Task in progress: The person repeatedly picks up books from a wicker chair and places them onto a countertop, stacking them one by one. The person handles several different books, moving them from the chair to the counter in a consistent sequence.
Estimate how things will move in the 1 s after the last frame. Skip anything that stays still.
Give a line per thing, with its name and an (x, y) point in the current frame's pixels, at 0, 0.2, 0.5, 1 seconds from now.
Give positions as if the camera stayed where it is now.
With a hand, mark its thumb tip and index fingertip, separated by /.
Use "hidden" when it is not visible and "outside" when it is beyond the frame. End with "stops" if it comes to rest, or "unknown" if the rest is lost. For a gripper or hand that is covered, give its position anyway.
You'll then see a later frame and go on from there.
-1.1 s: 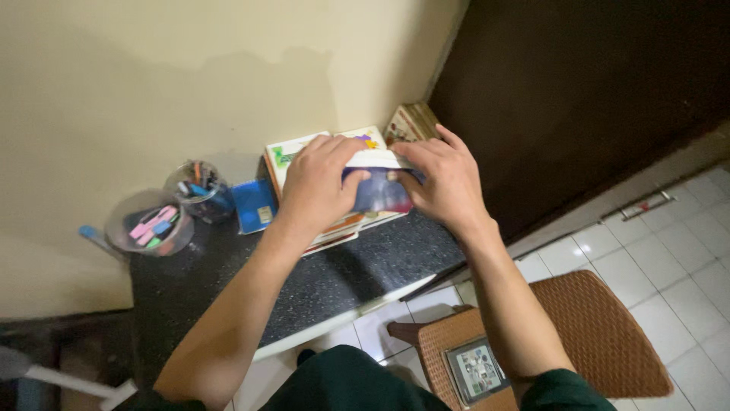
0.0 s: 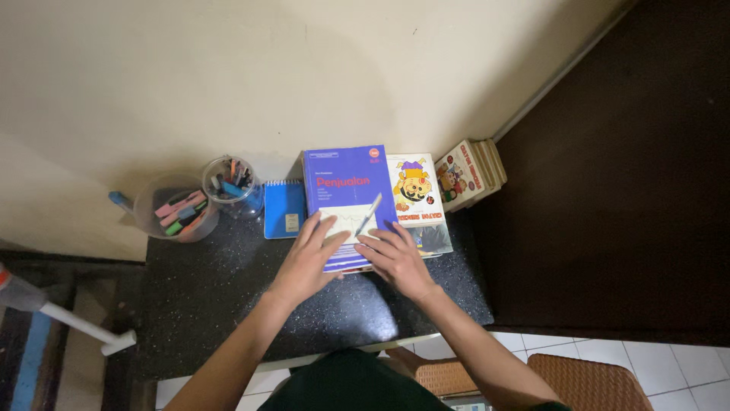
left hand: (340, 279)/(347, 233) (336, 285)/(342, 226) (343, 272)/(344, 228) (353, 266)/(348, 224)
right hand: (373, 266)/(358, 246) (358, 279)/(351, 243) (360, 270)/(348, 235) (357, 267)/(356, 224)

